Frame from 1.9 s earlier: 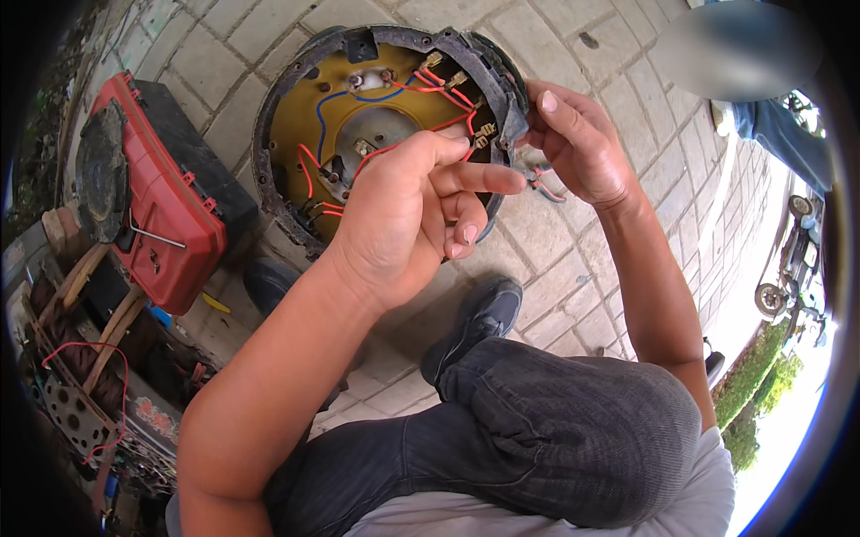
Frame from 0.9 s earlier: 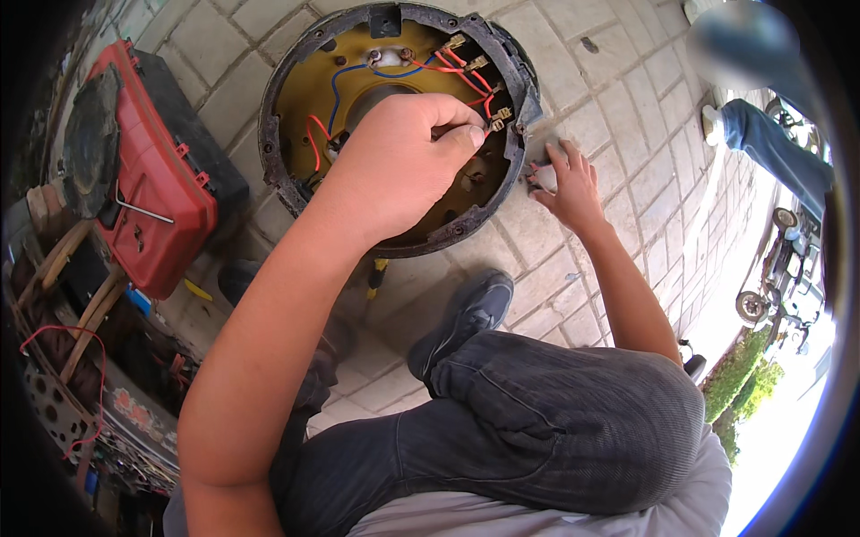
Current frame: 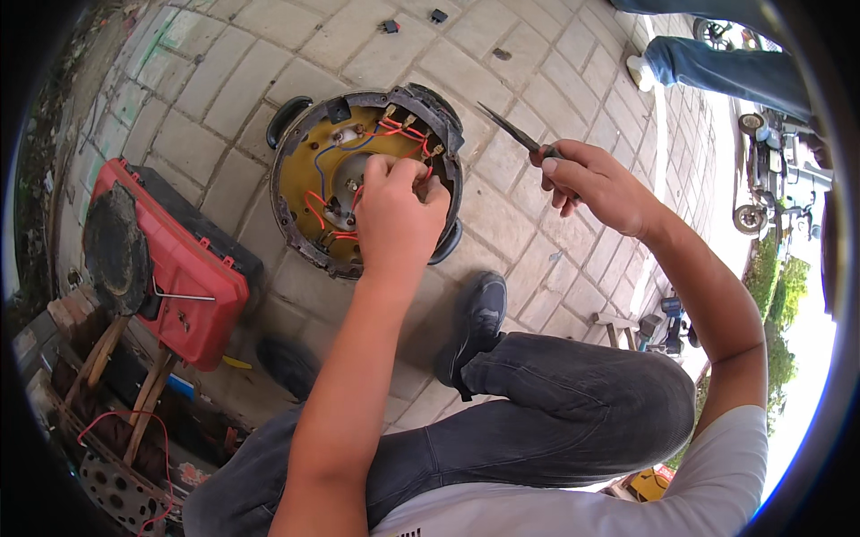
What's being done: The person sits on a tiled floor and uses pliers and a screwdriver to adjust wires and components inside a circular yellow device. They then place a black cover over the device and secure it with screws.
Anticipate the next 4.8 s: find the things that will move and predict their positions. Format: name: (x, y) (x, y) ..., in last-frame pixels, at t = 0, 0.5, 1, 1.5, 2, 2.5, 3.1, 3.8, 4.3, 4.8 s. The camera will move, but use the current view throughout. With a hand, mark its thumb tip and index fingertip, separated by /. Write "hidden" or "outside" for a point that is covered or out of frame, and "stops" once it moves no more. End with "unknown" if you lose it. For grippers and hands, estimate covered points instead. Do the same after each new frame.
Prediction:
needle-nose pliers: (535, 148) (513, 201) (503, 167) (497, 174) (494, 168) (492, 166) (493, 158) (492, 153) (495, 148) (478, 100)
left hand: (433, 183)/(421, 172) (416, 168)/(418, 161) (416, 178)/(423, 172) (421, 185)/(429, 177) (420, 183)/(430, 172) (418, 183)/(432, 171) (419, 183)/(431, 166) (418, 181)/(431, 163) (420, 178)/(425, 159) (420, 168)/(419, 164)
right hand: (545, 158)/(539, 176) (523, 212)/(523, 220) (514, 188)/(527, 164) (513, 193)/(522, 163) (512, 184)/(521, 157) (510, 180)/(522, 155) (508, 168)/(522, 142) (503, 163)/(512, 134) (512, 160)/(515, 123) (476, 140)/(468, 117)

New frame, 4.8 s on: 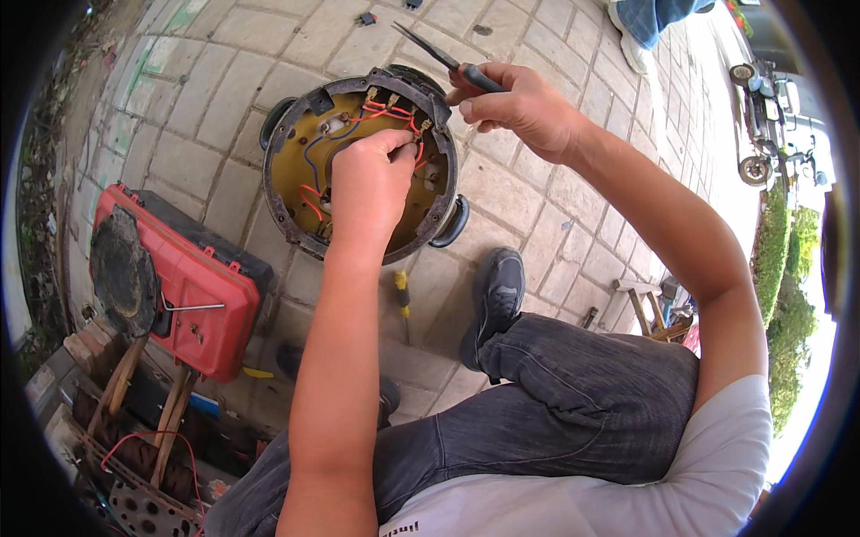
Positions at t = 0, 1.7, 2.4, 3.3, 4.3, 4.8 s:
needle-nose pliers: (457, 68) (428, 86) (403, 97) (485, 92) stops
red wire with brass terminal: (418, 142) (412, 130) (388, 136) (414, 122) stops
left hand: (411, 147)/(410, 144) (414, 136)/(407, 133) (388, 143)/(383, 139) (420, 125)/(419, 138) (412, 124)/(421, 139) (412, 123)/(420, 139)
right hand: (462, 110)/(452, 90) (442, 117)/(440, 107) (420, 123)/(418, 112) (491, 112)/(497, 96) (492, 104)/(513, 90) (487, 101)/(508, 91)

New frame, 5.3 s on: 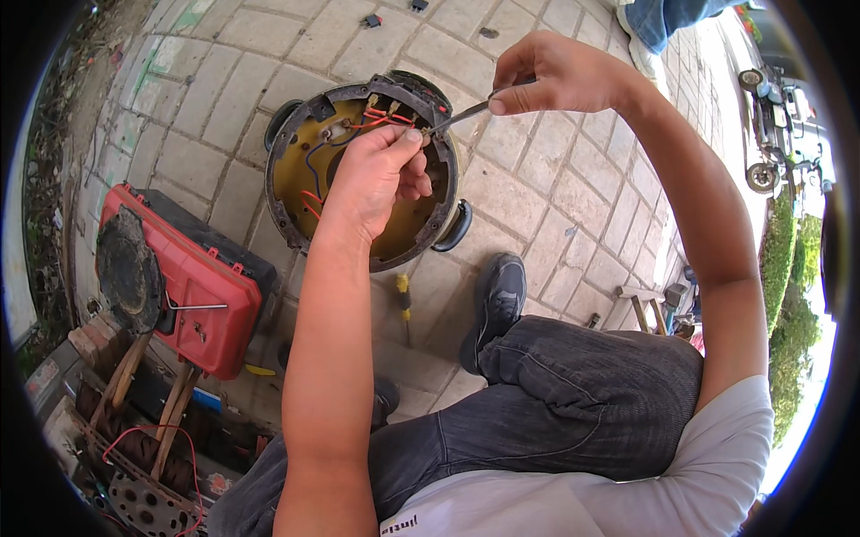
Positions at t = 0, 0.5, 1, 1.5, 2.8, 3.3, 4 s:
needle-nose pliers: (488, 105) (487, 97) (483, 97) (483, 96) (438, 86) stops
right hand: (491, 110)/(509, 101) (492, 102)/(517, 90) (488, 103)/(508, 87) (488, 108)/(504, 89) (439, 114)/(444, 114) stops

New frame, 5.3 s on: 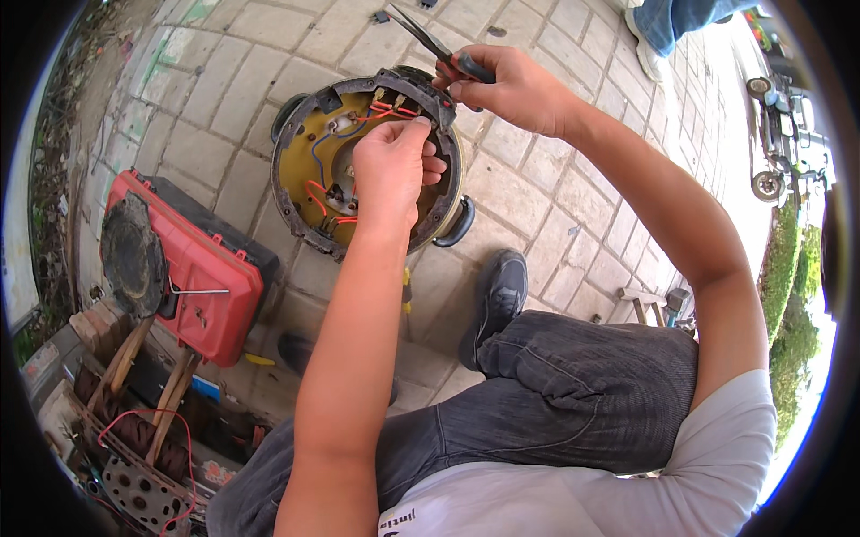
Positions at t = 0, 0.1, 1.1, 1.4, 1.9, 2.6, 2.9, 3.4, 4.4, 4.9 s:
needle-nose pliers: (449, 58) (447, 63) (440, 69) (439, 71) (440, 74) (443, 72) (435, 87) (439, 88) (436, 87) (434, 94)
red wire with brass terminal: (417, 117) (418, 117) (402, 115) (400, 114) (399, 119) (396, 127) (397, 123) (399, 124) stops
left hand: (428, 118)/(424, 131) (428, 120)/(424, 131) (414, 113)/(416, 124) (407, 110)/(412, 125) (392, 119)/(399, 131) (394, 134)/(403, 138) (389, 124)/(391, 132) (393, 124)/(399, 135) (389, 123)/(405, 131) (239, 120)/(238, 121)
right hand: (453, 92)/(446, 82) (452, 93)/(443, 82) (451, 99)/(442, 96) (452, 102)/(442, 97) (451, 104)/(443, 101) (441, 113)/(444, 103) (435, 128)/(442, 109) (435, 128)/(443, 110) (438, 127)/(442, 104) (440, 131)/(440, 115)

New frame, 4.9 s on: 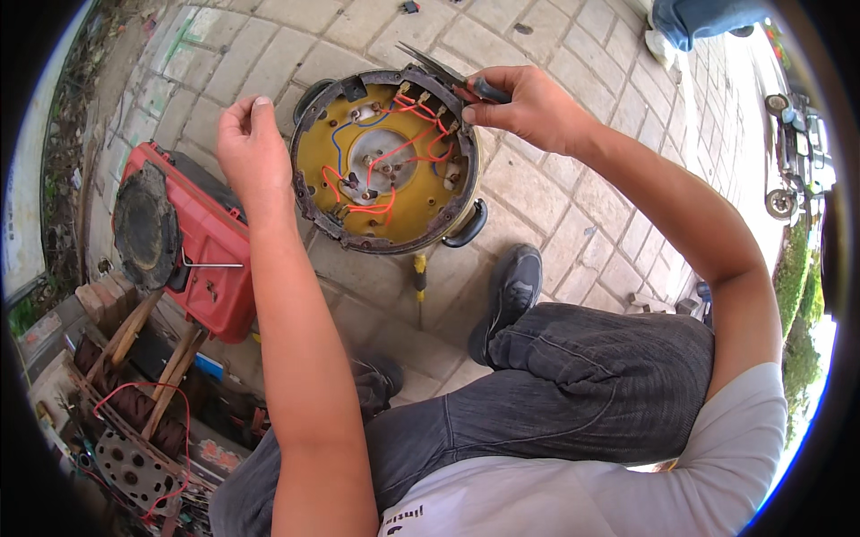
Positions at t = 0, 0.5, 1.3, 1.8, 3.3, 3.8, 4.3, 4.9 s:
needle-nose pliers: (461, 83) (462, 87) (535, 162) stops
round black cover: (146, 226) (146, 226) (146, 226) hidden (168, 217) (176, 216) (201, 133) (402, 160)
left hand: (265, 95)/(264, 97) (268, 74)/(269, 78) outside outside (125, 192)/(115, 182) (146, 254)/(147, 265) (147, 181)/(150, 195) (344, 220)/(341, 206)
right hand: (466, 119)/(466, 104) (463, 112)/(463, 99) (558, 432)/(556, 350) (450, 464)/(423, 426) (478, 430)/(463, 409) (464, 401)/(447, 380) (405, 82)/(421, 36) (463, 93)/(458, 83)

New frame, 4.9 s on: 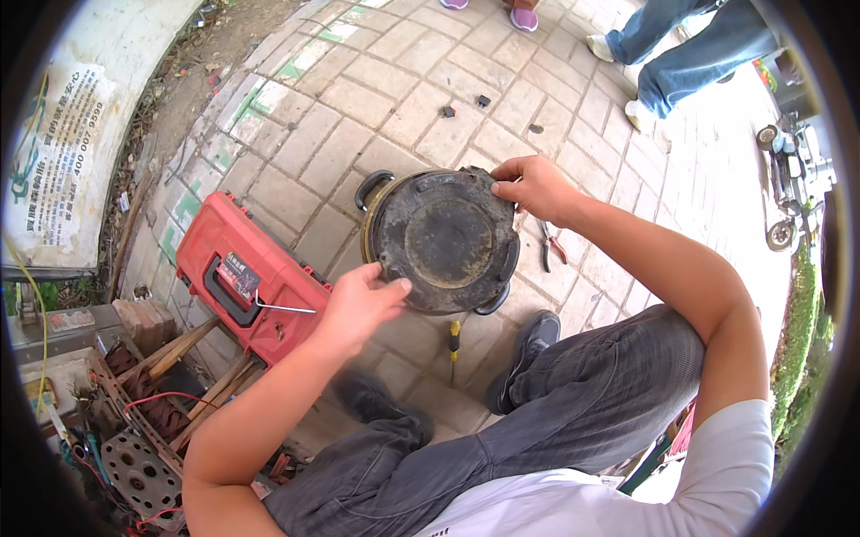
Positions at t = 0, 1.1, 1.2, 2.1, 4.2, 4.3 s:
round black cover: (446, 240) (438, 237) (437, 236) (440, 236) (400, 261) (400, 261)
L-shaped metal key wrench: (282, 307) (282, 307) (282, 307) (282, 307) (352, 241) (365, 240)
left hand: (409, 280)/(402, 272) (395, 296)/(390, 276) (396, 296)/(392, 276) (403, 319)/(370, 272) (340, 315)/(340, 306) (350, 314)/(348, 304)
right hand: (495, 189)/(490, 181) (471, 200)/(476, 187) (471, 199)/(476, 186) (484, 190)/(477, 176) (357, 264)/(359, 258) (367, 267)/(367, 259)

